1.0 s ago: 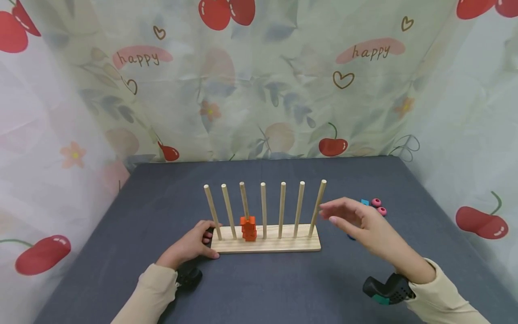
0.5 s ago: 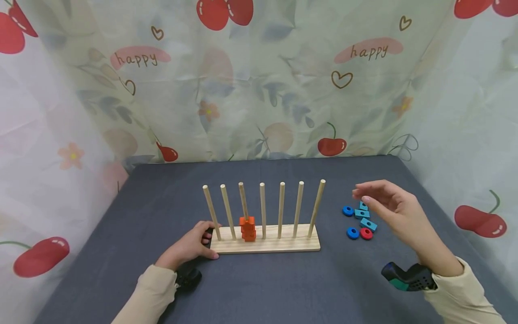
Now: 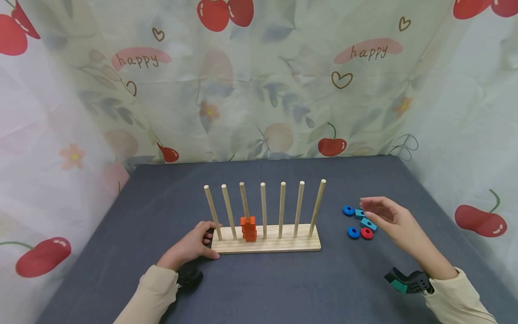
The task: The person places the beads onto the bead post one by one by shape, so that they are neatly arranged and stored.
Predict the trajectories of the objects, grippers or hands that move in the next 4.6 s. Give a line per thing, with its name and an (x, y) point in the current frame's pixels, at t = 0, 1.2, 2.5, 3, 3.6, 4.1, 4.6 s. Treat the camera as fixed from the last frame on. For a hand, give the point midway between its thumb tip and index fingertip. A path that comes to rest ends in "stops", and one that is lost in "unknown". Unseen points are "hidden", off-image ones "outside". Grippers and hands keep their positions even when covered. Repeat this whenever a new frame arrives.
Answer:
blue round bead: (354, 233) (353, 232) (350, 197) (340, 173) (306, 171) (277, 182) (266, 181)
right hand: (357, 205) (349, 227) (344, 198) (336, 175) (305, 174) (275, 184) (265, 183)

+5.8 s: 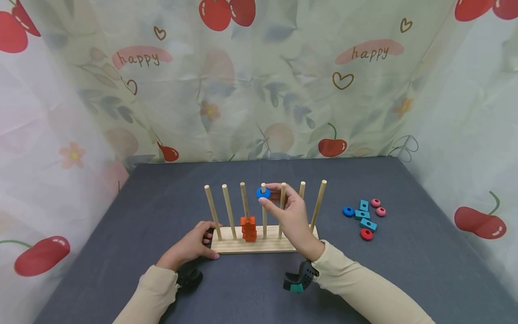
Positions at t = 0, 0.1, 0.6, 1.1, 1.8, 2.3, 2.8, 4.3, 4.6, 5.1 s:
blue round bead: (263, 193) (264, 197) (265, 220) (265, 231) (265, 235) stops
right hand: (263, 192) (263, 196) (263, 216) (264, 226) (265, 229) (266, 229) (268, 230) (360, 222) (362, 228) (362, 232)

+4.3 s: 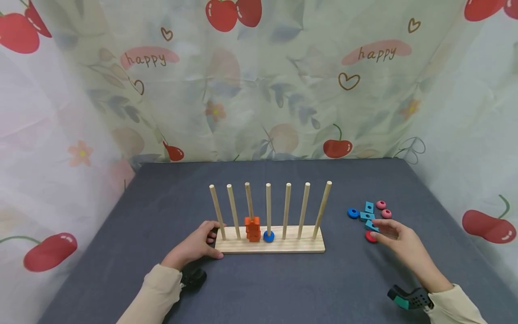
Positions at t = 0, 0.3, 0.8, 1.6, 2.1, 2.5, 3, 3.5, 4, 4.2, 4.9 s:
red round bead: (371, 237) (371, 237) (372, 236) (370, 237) (361, 211) (350, 195) (327, 177) (291, 171) (277, 173) (274, 176) (269, 182)
right hand: (365, 224) (367, 230) (367, 234) (363, 234) (353, 208) (343, 194) (323, 178) (289, 173) (272, 175) (270, 177) (265, 182)

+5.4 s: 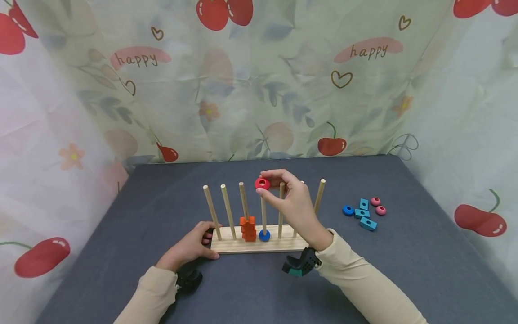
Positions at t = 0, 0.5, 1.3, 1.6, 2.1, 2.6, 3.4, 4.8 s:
red round bead: (262, 184) (262, 193) (264, 226) (264, 231) stops
right hand: (259, 183) (261, 192) (262, 220) (262, 225) (262, 226) (262, 226) (279, 237) (346, 191)

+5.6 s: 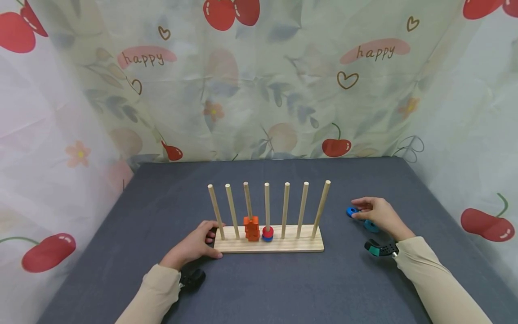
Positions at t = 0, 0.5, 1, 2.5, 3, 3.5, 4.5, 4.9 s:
blue round bead: (352, 212) (352, 211) (351, 202) (292, 178) (279, 180) (272, 182) (266, 198) (267, 217)
right hand: (347, 207) (346, 209) (345, 200) (290, 179) (276, 181) (268, 183) (266, 195) (267, 213)

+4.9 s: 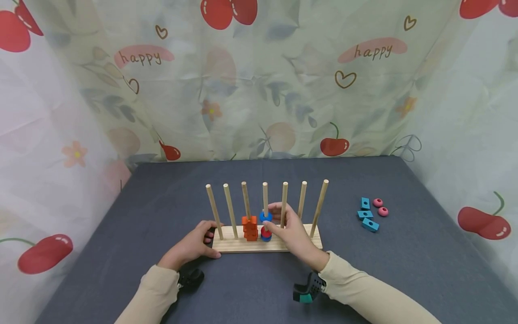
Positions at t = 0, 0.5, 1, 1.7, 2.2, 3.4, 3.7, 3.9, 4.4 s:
blue round bead: (265, 217) (266, 228) stops
right hand: (265, 213) (266, 222) (266, 223) (266, 224) (277, 233) (350, 200) (358, 205) (360, 211) (360, 219)

